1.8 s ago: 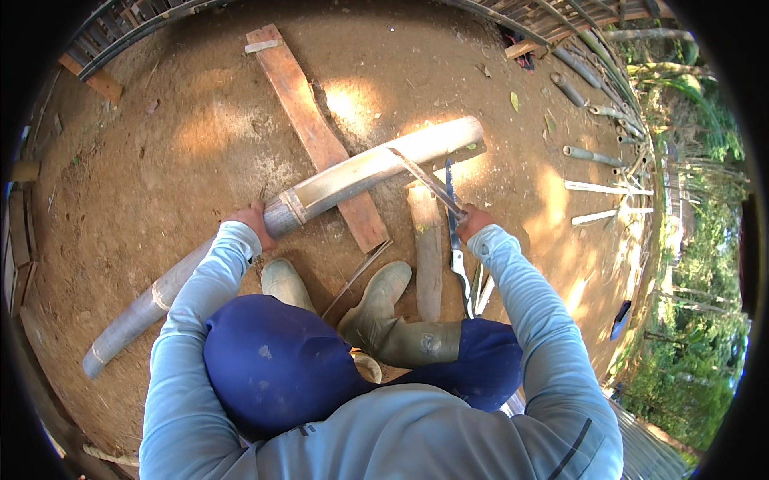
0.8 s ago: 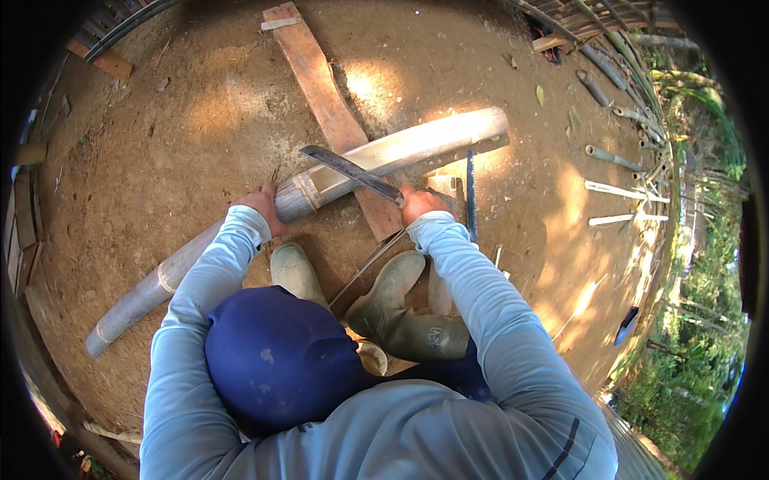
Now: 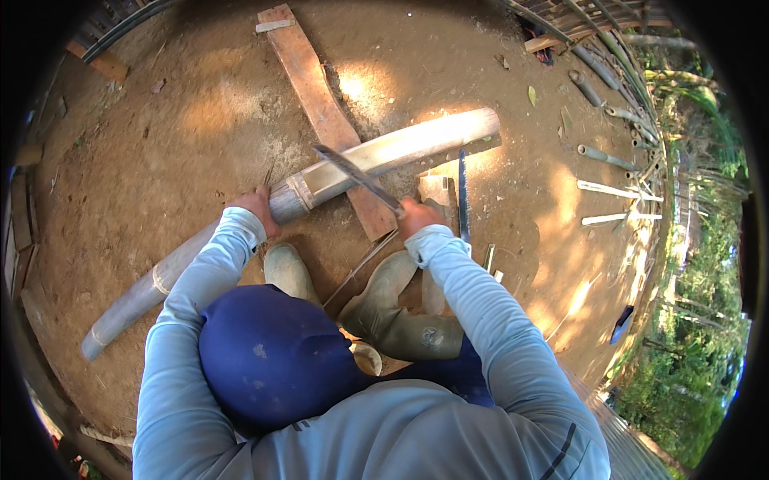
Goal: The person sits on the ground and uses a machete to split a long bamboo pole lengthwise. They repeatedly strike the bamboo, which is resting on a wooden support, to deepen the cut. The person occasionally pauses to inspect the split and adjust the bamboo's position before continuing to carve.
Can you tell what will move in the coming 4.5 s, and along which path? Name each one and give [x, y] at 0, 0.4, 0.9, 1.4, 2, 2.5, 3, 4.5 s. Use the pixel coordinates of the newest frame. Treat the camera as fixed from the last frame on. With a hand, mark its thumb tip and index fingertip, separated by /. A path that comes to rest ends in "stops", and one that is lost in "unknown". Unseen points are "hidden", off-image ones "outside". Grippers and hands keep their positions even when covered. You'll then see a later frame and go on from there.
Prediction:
machete with reddish handle: [368, 184] [343, 180] [365, 179] [396, 175] [412, 173] [476, 167] [391, 194] [330, 191]
right hand: [408, 214]/[408, 213] [387, 209]/[381, 201] [416, 202]/[411, 190] [428, 210]/[427, 203] [450, 200]/[447, 193] [496, 202]/[497, 196] [432, 227]/[429, 213] [374, 223]/[374, 213]

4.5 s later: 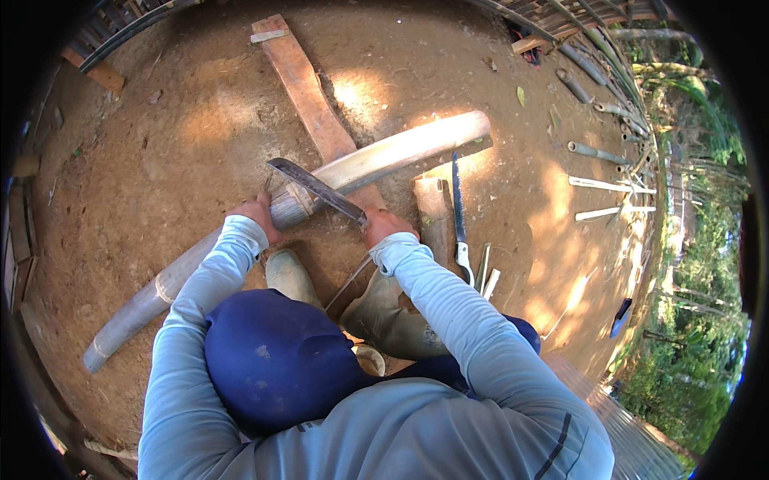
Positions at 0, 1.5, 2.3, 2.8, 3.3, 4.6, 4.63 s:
machete with reddish handle: [329, 197] [374, 186] [357, 190] [466, 171] [427, 184] [417, 198] [429, 190]
right hand: [373, 227]/[373, 217] [415, 217]/[414, 212] [398, 219]/[398, 214] [481, 201]/[482, 198] [463, 211]/[459, 207] [460, 225]/[456, 217] [464, 222]/[461, 215]

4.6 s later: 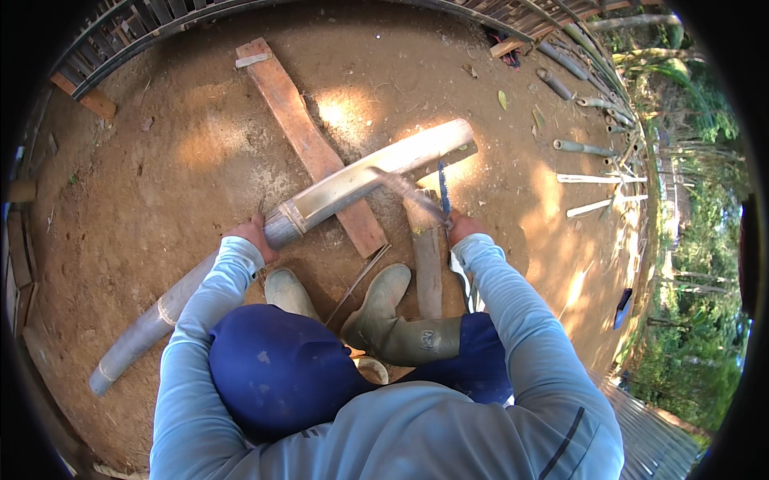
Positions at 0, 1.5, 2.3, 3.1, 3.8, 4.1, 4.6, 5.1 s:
machete with reddish handle: [418, 199] [448, 189] [466, 214] [431, 213] [431, 206] [418, 215] [436, 205] [417, 214]
right hand: [454, 228]/[451, 221] [477, 219]/[476, 213] [444, 238]/[452, 240] [426, 227]/[426, 230] [429, 224]/[429, 227] [423, 229]/[422, 229] [433, 223]/[434, 224] [415, 229]/[417, 231]

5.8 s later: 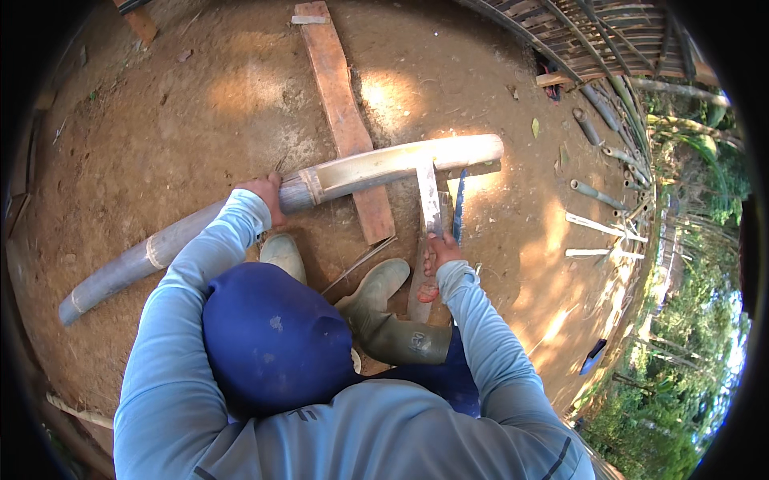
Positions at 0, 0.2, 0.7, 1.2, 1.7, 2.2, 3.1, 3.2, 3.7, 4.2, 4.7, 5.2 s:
machete with reddish handle: [431, 216] [417, 219] [441, 211] [434, 218] [399, 228] [395, 229] [371, 235] [372, 237] [427, 205] [448, 190] [427, 198] [399, 212]
right hand: [428, 231]/[429, 234] [424, 232]/[425, 234] [428, 234]/[428, 235] [416, 242]/[416, 245] [397, 252]/[399, 254] [391, 256]/[392, 258] [371, 264]/[372, 263] [371, 265]/[372, 264] [419, 221]/[419, 224] [439, 201]/[438, 203] [412, 214]/[411, 215] [387, 233]/[386, 234]

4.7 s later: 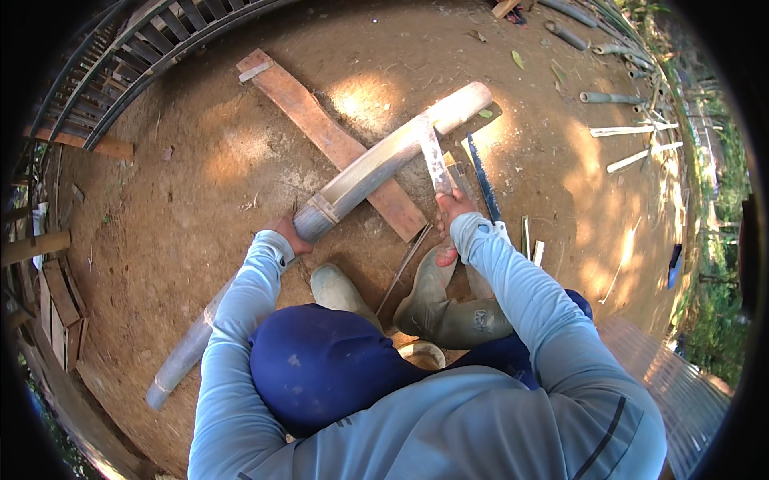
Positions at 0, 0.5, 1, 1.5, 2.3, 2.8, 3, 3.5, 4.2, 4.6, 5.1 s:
long bamboo pole: [316, 217] [315, 219] [317, 221] [316, 222] [318, 223] [329, 232] [331, 234] stops
machete with reddish handle: [440, 178] [418, 203] [395, 225] [394, 229] [412, 226] [465, 200] [474, 194] [487, 194] [476, 199] [468, 211] [477, 194]
left hand: [307, 249]/[289, 220] [309, 250]/[290, 219] [310, 252]/[290, 225] [310, 251]/[290, 224] [314, 253]/[290, 224] [321, 265]/[303, 231] stops
right hand: [431, 199]/[433, 200] [415, 227]/[416, 228] [410, 251]/[413, 251] [404, 256]/[408, 255] [422, 248]/[422, 249] [470, 214]/[470, 217] [478, 212]/[480, 216] [487, 210]/[488, 212] [477, 217]/[478, 217] [469, 233]/[470, 232] [476, 211]/[478, 213]

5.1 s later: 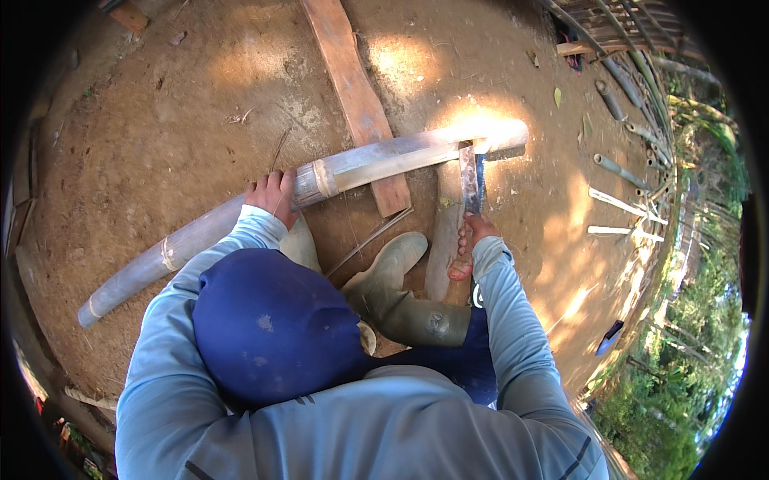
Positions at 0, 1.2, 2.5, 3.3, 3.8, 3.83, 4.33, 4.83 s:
machete with reddish handle: [471, 198] [443, 208] [448, 217] [466, 205] [447, 216] [456, 214] [430, 223] [433, 242]
left hand: [292, 211]/[288, 169] [299, 211]/[290, 168] [308, 203]/[289, 166] [301, 194]/[288, 167] stops
right hand: [463, 214]/[464, 216] [435, 224]/[437, 223] [442, 234]/[445, 233] [453, 225]/[455, 226] [449, 235]/[448, 236] [454, 232]/[453, 234] [430, 243]/[430, 244] [435, 269]/[436, 268]

